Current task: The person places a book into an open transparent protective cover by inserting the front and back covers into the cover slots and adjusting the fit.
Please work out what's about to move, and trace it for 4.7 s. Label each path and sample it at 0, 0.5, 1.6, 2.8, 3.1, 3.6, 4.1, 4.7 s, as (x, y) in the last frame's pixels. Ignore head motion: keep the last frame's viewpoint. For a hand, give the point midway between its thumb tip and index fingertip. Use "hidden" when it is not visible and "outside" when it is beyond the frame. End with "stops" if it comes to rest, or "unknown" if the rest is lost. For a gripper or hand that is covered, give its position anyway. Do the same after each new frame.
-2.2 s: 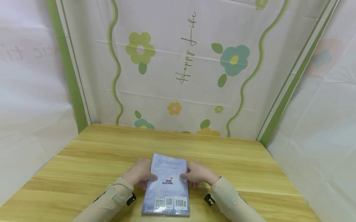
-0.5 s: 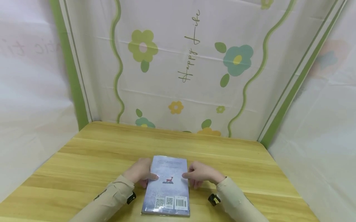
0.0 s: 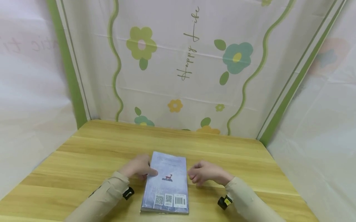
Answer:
left hand: (154, 175) (154, 162) (155, 159) (155, 160) (157, 161) (158, 164) stops
right hand: (189, 177) (198, 163) (193, 162) (182, 171) stops

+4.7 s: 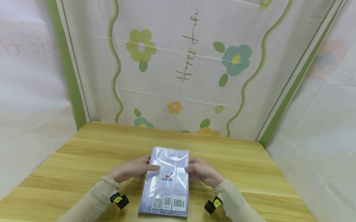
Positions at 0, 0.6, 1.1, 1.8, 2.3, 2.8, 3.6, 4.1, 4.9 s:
blue deer book in a transparent cover: (166, 180) (168, 178) (170, 176) (173, 171) (173, 166) (173, 165) (172, 167) (177, 158) (177, 149)
left hand: (159, 165) (158, 166) (157, 165) (159, 158) (160, 154) (157, 149) (159, 149) (162, 152) (167, 157)
right hand: (182, 170) (183, 167) (184, 164) (187, 158) (189, 154) (189, 156) (189, 155) (193, 149) (193, 147)

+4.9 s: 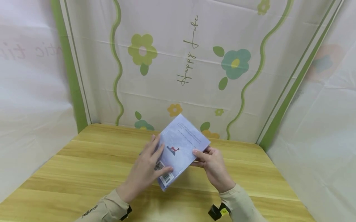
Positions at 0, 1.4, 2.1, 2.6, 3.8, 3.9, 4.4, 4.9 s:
left hand: (168, 159) (166, 159) (169, 160) (172, 157) (164, 151) (164, 151) (165, 152) (165, 156)
right hand: (193, 149) (188, 150) (185, 152) (188, 149) (189, 151) (189, 151) (189, 152) (189, 156)

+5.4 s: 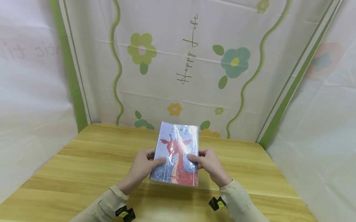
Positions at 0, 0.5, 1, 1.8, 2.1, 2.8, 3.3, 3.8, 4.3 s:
blue deer book in a transparent cover: (176, 154) (177, 154) (176, 156) (177, 162) (177, 165) (176, 169) (177, 171) stops
left hand: (165, 158) (165, 158) (164, 160) (161, 166) (160, 171) (159, 176) (161, 177) (163, 170) (163, 168)
right hand: (188, 159) (190, 161) (191, 163) (192, 170) (192, 172) (191, 175) stops

